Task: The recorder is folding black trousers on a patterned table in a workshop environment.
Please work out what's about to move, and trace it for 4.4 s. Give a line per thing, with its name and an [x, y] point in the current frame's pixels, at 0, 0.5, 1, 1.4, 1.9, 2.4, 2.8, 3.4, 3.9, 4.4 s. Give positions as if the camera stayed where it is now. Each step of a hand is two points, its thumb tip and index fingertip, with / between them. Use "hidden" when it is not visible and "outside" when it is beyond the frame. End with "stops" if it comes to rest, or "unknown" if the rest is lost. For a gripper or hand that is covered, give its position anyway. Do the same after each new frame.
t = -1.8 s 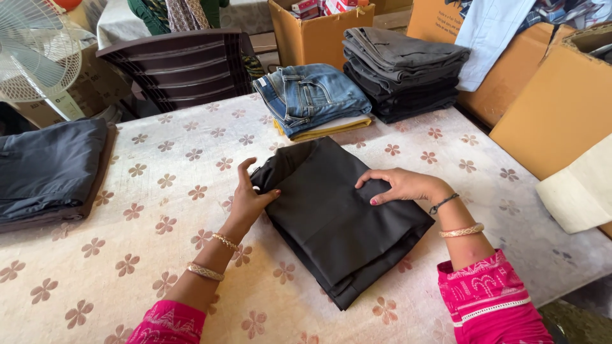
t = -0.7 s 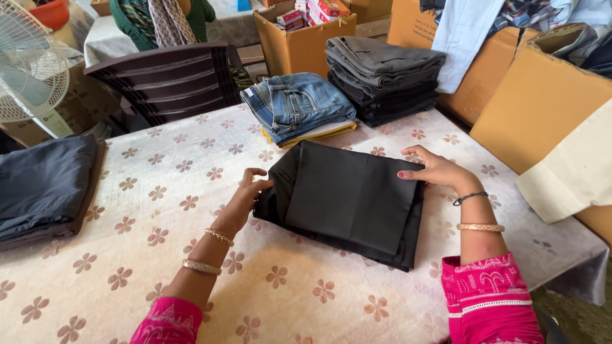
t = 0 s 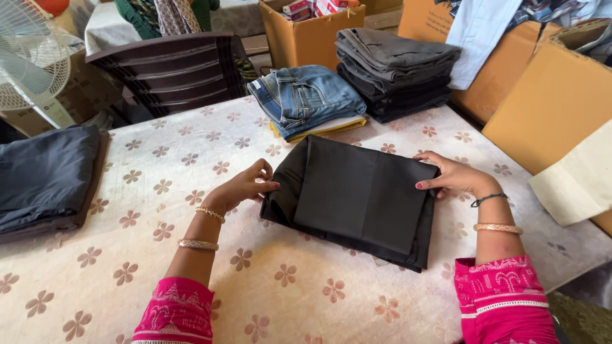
stack of folded blue jeans and yellow garment: [308, 99] [308, 99] [308, 99] [308, 99] [308, 99] [305, 84] [299, 86] [392, 1] [398, 31] [388, 33]
left hand: [278, 183]/[273, 180] [276, 196]/[276, 171] [289, 199]/[293, 193] [294, 200]/[297, 189] [269, 110]/[268, 122] [283, 91]/[276, 108] [274, 90]/[273, 89] outside [379, 24]/[363, 34] [288, 152]/[273, 155]
right hand: [417, 187]/[413, 163] [416, 187]/[414, 169] [389, 172]/[409, 166] [407, 177]/[421, 164] [350, 93]/[368, 103] [340, 93]/[356, 83] [333, 79]/[337, 67] outside [442, 19]/[446, 20] [435, 112]/[431, 112]

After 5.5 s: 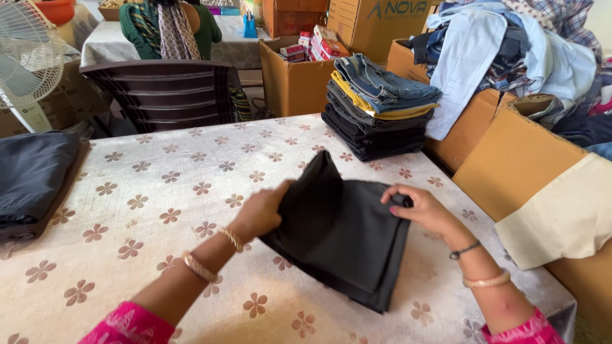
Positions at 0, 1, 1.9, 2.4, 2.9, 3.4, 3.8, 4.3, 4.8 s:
folded black trousers: [337, 229] [298, 133] [302, 139] [324, 177] [333, 181] stops
left hand: [277, 212]/[294, 179] [293, 158]/[276, 136] [288, 161]/[274, 139] [351, 227]/[333, 189] [253, 191]/[243, 173] [257, 188]/[266, 188] [253, 196]/[267, 194] [269, 182]/[269, 164] [266, 184]/[264, 168]
right hand: [392, 212]/[386, 203] [338, 147]/[339, 143] [339, 155]/[340, 140] [372, 166]/[360, 156] [269, 201]/[277, 175] [279, 167]/[287, 173] [267, 186]/[272, 180] [270, 203]/[263, 186] [275, 193]/[273, 188]

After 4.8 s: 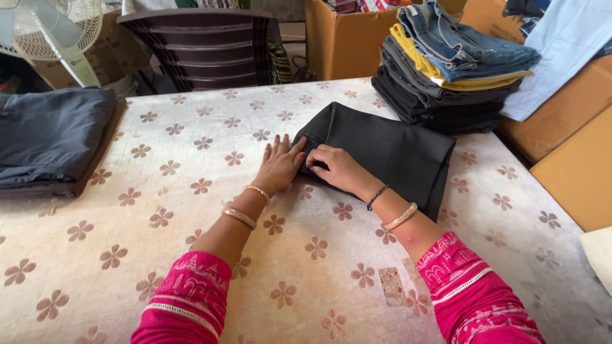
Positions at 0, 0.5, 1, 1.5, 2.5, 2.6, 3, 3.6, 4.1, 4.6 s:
left hand: [303, 155]/[301, 136] [302, 164]/[303, 140] [301, 165]/[296, 169] [311, 152]/[300, 153] [318, 141]/[301, 137] [319, 137]/[303, 135] [320, 128]/[300, 134] [323, 121]/[310, 135] [319, 126]/[303, 124] [320, 147]/[320, 136]
right hand: [312, 167]/[310, 161] [312, 170]/[313, 155] [311, 171]/[313, 159] [321, 185]/[318, 158] [335, 136]/[338, 134] [335, 138]/[339, 136] [327, 151]/[330, 140] [329, 145]/[333, 138] [340, 187]/[348, 156] [429, 156]/[451, 143]

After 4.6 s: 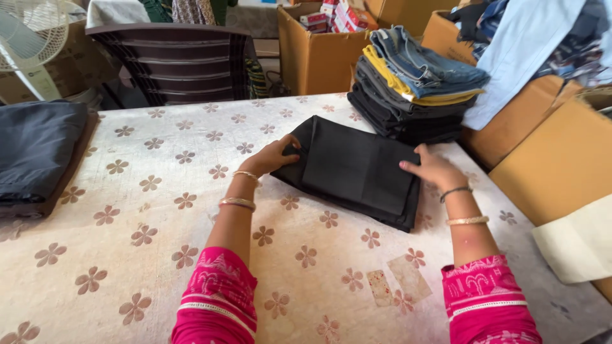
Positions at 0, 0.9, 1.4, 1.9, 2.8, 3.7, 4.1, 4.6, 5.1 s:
folded black trousers: [349, 170] [335, 155] [310, 112] [308, 116] stops
left hand: [299, 158]/[298, 147] [291, 150]/[298, 136] [280, 132]/[266, 117] [278, 140]/[266, 123] [292, 150]/[282, 131] [285, 159]/[268, 131] [278, 182]/[263, 155] [286, 204]/[274, 173] [289, 212]/[278, 180]
right hand: [399, 163]/[417, 151] [369, 147]/[355, 132] [356, 109]/[348, 99] [343, 119]/[348, 110] [332, 90]/[328, 82] outside outside outside outside

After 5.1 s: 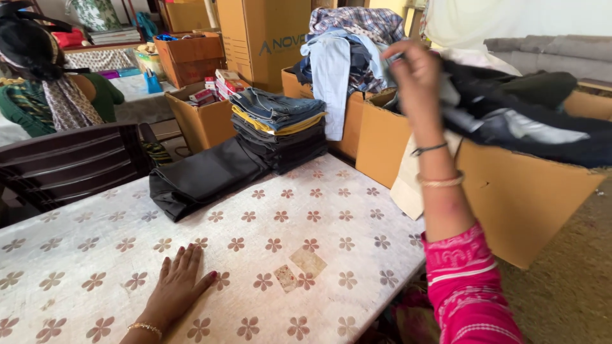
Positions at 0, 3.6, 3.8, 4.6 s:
black trousers with metal button and tag: [497, 100] outside outside outside
left hand: [215, 275]/[198, 249] outside outside outside

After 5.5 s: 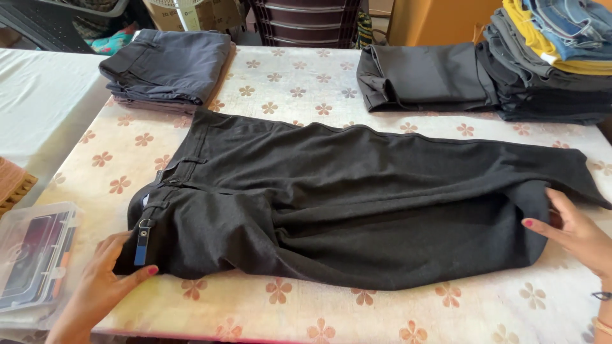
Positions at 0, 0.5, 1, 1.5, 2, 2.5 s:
black trousers with metal button and tag: [306, 196] [301, 212] [316, 229] [309, 217] [302, 201] [297, 201]
left hand: [152, 265]/[134, 232] [96, 226]/[96, 221] [105, 231]/[111, 222] [207, 146]/[199, 133] [178, 99]/[163, 104] [267, 151]/[261, 137]

